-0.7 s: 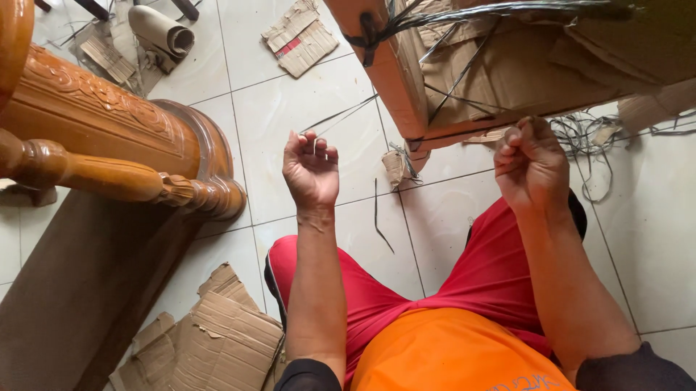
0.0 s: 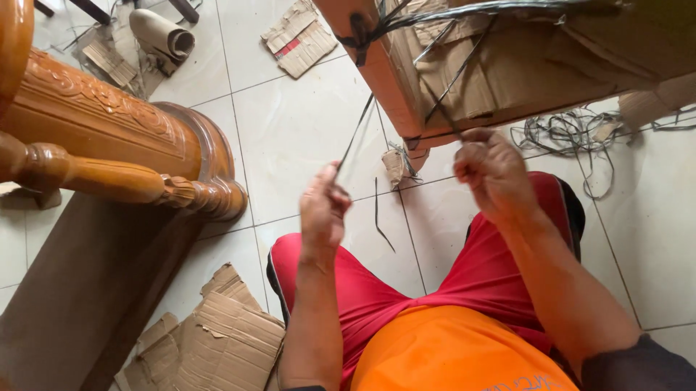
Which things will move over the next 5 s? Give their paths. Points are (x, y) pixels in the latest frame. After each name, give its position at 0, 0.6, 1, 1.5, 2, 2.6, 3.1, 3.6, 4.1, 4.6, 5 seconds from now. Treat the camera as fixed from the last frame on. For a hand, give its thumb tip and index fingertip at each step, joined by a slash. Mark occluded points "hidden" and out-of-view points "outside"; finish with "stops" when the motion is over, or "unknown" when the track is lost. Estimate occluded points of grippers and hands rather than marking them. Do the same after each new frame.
dark plastic twine: (419, 92) (413, 162) (413, 157) (413, 151) (409, 147) (408, 147) (410, 142) (416, 135) (409, 140) stops
left hand: (331, 170)/(339, 168) (416, 169)/(420, 172) (422, 167)/(424, 174) (410, 162)/(409, 162) (416, 145)/(416, 161) (400, 141)/(405, 144) (405, 140)/(418, 149) (422, 138)/(421, 145) (391, 135)/(390, 144) (407, 146)/(403, 150) (398, 143)/(400, 155)
right hand: (465, 147)/(469, 134) (420, 184)/(418, 183) (433, 167)/(428, 154) (422, 157)/(418, 161) (424, 169)/(422, 178) (420, 156)/(410, 146) (417, 146)/(411, 139) (445, 127)/(446, 134) (429, 172)/(432, 181) (408, 179)/(405, 182) (423, 182)/(426, 189)

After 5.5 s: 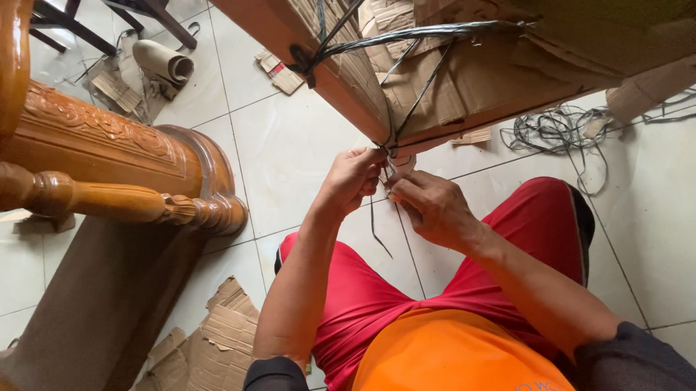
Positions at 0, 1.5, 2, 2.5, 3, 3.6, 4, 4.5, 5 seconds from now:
dark plastic twine: (387, 153) (384, 150) (382, 148) (382, 149) (384, 151) (380, 149) (383, 147) (381, 141) (386, 143)
left hand: (387, 152)/(380, 163) (386, 153)/(386, 163) (379, 156)/(384, 156) (375, 156)/(374, 146) (377, 161)/(358, 148) (377, 160)/(366, 144) (370, 161)/(361, 148) (361, 172)/(321, 148) (321, 236)/(302, 224)
right hand: (396, 194)/(395, 201) (386, 150)/(383, 159) (389, 150)/(388, 153) (388, 159)/(387, 161) (390, 159)/(389, 158) (386, 152)/(391, 154) (396, 143)/(396, 143) (417, 135)/(414, 118) (465, 137)/(467, 105)

